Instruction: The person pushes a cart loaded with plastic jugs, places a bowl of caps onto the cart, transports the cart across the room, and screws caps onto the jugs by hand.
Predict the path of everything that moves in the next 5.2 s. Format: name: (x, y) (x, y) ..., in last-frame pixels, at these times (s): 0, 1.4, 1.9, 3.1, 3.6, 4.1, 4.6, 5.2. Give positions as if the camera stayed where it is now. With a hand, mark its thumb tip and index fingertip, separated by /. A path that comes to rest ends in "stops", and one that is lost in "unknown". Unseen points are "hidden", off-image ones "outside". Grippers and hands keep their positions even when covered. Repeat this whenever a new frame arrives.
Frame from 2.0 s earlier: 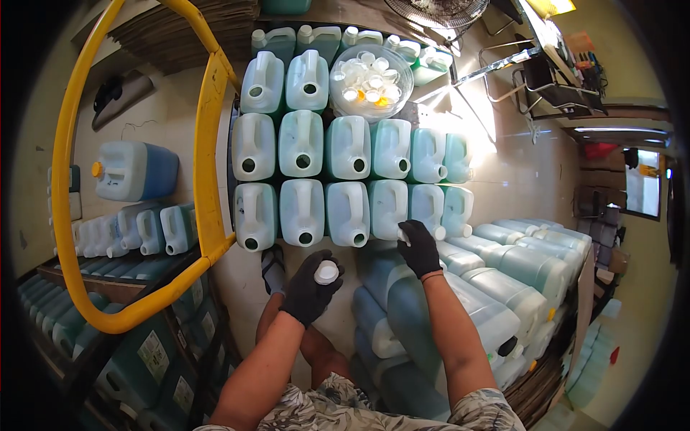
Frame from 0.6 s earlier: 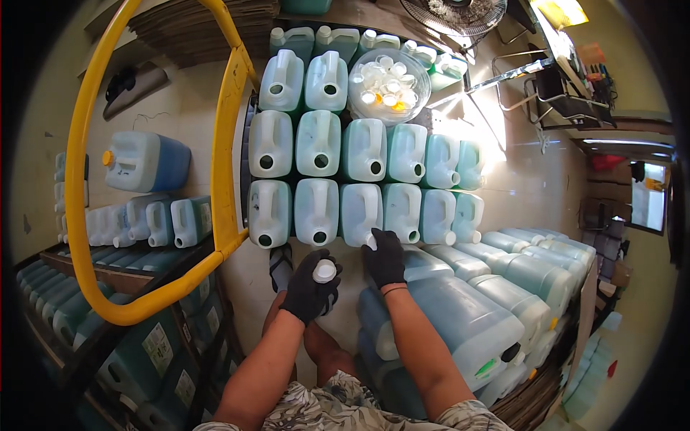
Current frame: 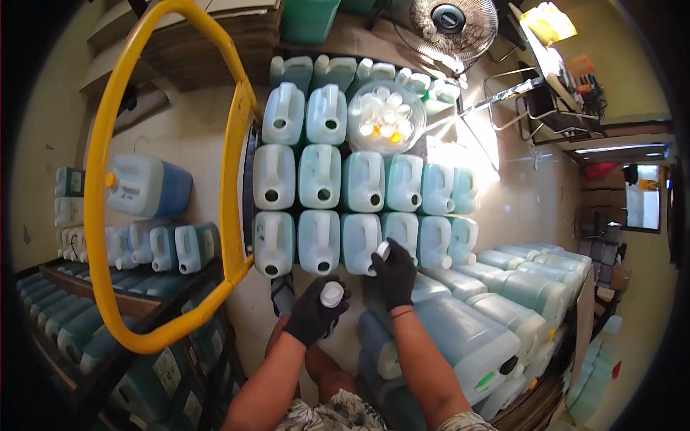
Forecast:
white screw cap: (383, 250) (412, 263) stops
white screw cap: (332, 293) (356, 290) (357, 290) (376, 280) (376, 268) stops
left hand: (340, 299)/(339, 282) (353, 279)/(352, 276) (357, 286)/(350, 276) (367, 279)/(363, 271) (332, 271)/(329, 264) (75, 108)/(76, 72) (129, 91)/(143, 24) (387, 112)/(388, 111)
right hand: (374, 257)/(391, 240) (406, 266)/(414, 252) (404, 265)/(415, 255) (376, 286)/(383, 267) (369, 272)/(376, 259) (372, 267)/(381, 269) (370, 258)/(380, 265) (416, 173)/(409, 179)

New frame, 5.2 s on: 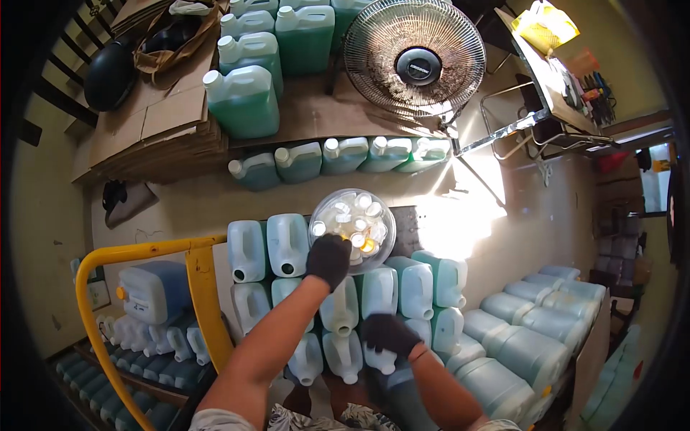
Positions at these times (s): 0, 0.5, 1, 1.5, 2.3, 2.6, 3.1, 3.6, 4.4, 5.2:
handful of white caps: hidden hidden (351, 230) (351, 234) (352, 243) (354, 271) (322, 358) (298, 402) (301, 391) (302, 374)
left hand: (341, 252)/(344, 246) (351, 247)/(344, 236) (360, 238)/(351, 229) (362, 235)/(360, 225) (365, 246)/(360, 237) (366, 282)/(363, 258) (329, 360)/(327, 344) (299, 404)/(300, 389) (301, 393)/(301, 378) (303, 375)/(302, 363)
right hand: (365, 337)/(362, 337) (348, 232)/(354, 209) (359, 231)/(360, 215) (361, 245)/(359, 237) (363, 243)/(364, 243) (363, 271)/(368, 274) (383, 332)/(388, 322) (377, 325)/(388, 316) (380, 316)/(395, 316) (304, 393)/(312, 376)

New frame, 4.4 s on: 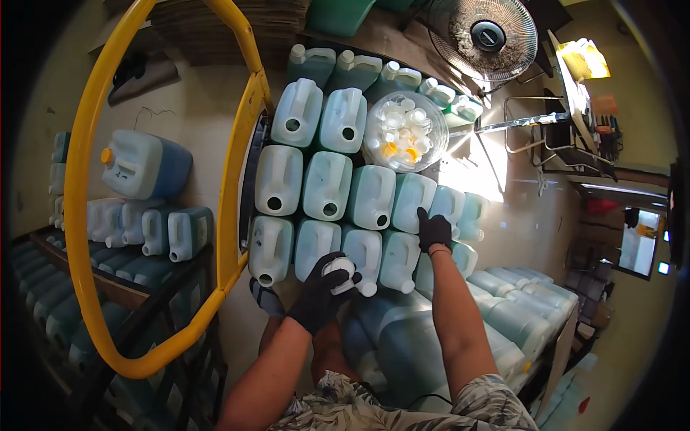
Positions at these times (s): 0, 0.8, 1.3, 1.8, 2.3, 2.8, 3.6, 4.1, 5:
handful of white caps: (339, 274) (345, 250) (317, 251) (305, 261) (311, 268) (282, 299) (254, 310) (253, 313) (245, 312)
white screw cap: hidden hidden hidden hidden hidden hidden hidden (263, 311) (263, 279)
left hand: (343, 274)/(341, 257) (349, 249)/(344, 238) (322, 250)/(316, 240) (309, 261)/(303, 250) (317, 272)/(314, 257) (277, 294)/(285, 284) (250, 310)/(255, 296) (244, 313)/(251, 303) (236, 312)/(232, 299)
right hand: (422, 214)/(431, 222) (344, 276)/(357, 254) (376, 230)/(386, 212) (370, 218)/(388, 216) (348, 263)/(360, 232) (316, 294)/(322, 278) (300, 292)/(325, 271) (252, 325)/(256, 304) (252, 293)/(253, 279)

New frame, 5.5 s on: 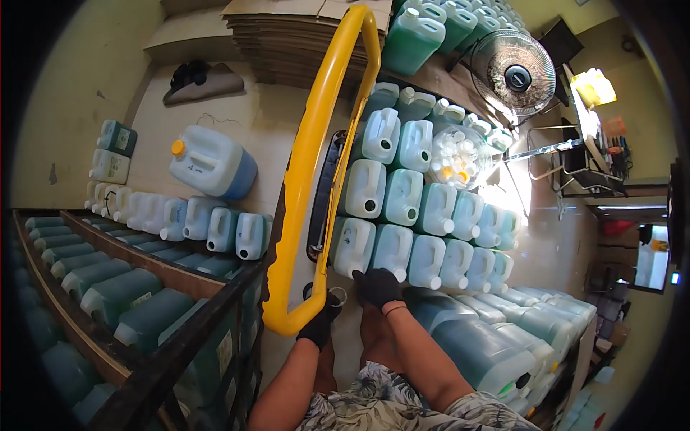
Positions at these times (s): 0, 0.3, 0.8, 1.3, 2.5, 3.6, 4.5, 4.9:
handful of white caps: (336, 296) (354, 289) hidden hidden hidden hidden hidden hidden
handful of white caps: hidden hidden hidden hidden (495, 151) (407, 253) (383, 266) (382, 259)
white screw cap: hidden hidden hidden hidden hidden (454, 217) (419, 214) (414, 217)
left hand: (328, 295)/(327, 288) (346, 285)/(347, 281) (442, 203)/(438, 200) (458, 181)/(453, 179) (484, 153)/(478, 153) (391, 243)/(401, 239) (366, 258)/(378, 252) (367, 250)/(376, 243)
right hand: (351, 274)/(364, 272) (365, 279)/(368, 268) (487, 173)/(482, 169) (444, 149)/(444, 145) (490, 157)/(491, 145) (450, 217)/(463, 207) (415, 202)/(426, 207) (412, 212)/(423, 209)

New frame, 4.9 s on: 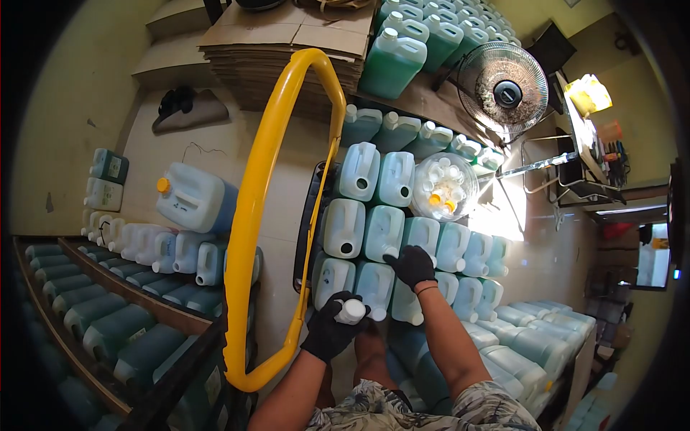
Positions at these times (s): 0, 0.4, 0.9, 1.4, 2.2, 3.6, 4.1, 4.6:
handful of white caps: (350, 311) (351, 297) (337, 299) (337, 304) (337, 293) (408, 238) (395, 239) (380, 237)
white screw cap: hidden hidden hidden (343, 252) (352, 245) (360, 229) (360, 229) hidden
white screw cap: hidden hidden hidden hidden hidden (407, 221) (408, 185) (409, 186)
left hand: (335, 303)/(345, 295) (338, 291)/(345, 282) (327, 289)/(329, 284) (331, 296)/(329, 291) (337, 283)/(335, 278) (391, 209)/(417, 226) (393, 226)/(395, 226) (373, 224)/(373, 220)
right hand: (387, 256)/(401, 251) (381, 249)/(392, 237) (353, 279)/(355, 262) (340, 254)/(343, 240) (346, 254)/(353, 238) (409, 223)/(403, 207) (407, 193)/(406, 178) (399, 182)/(413, 181)

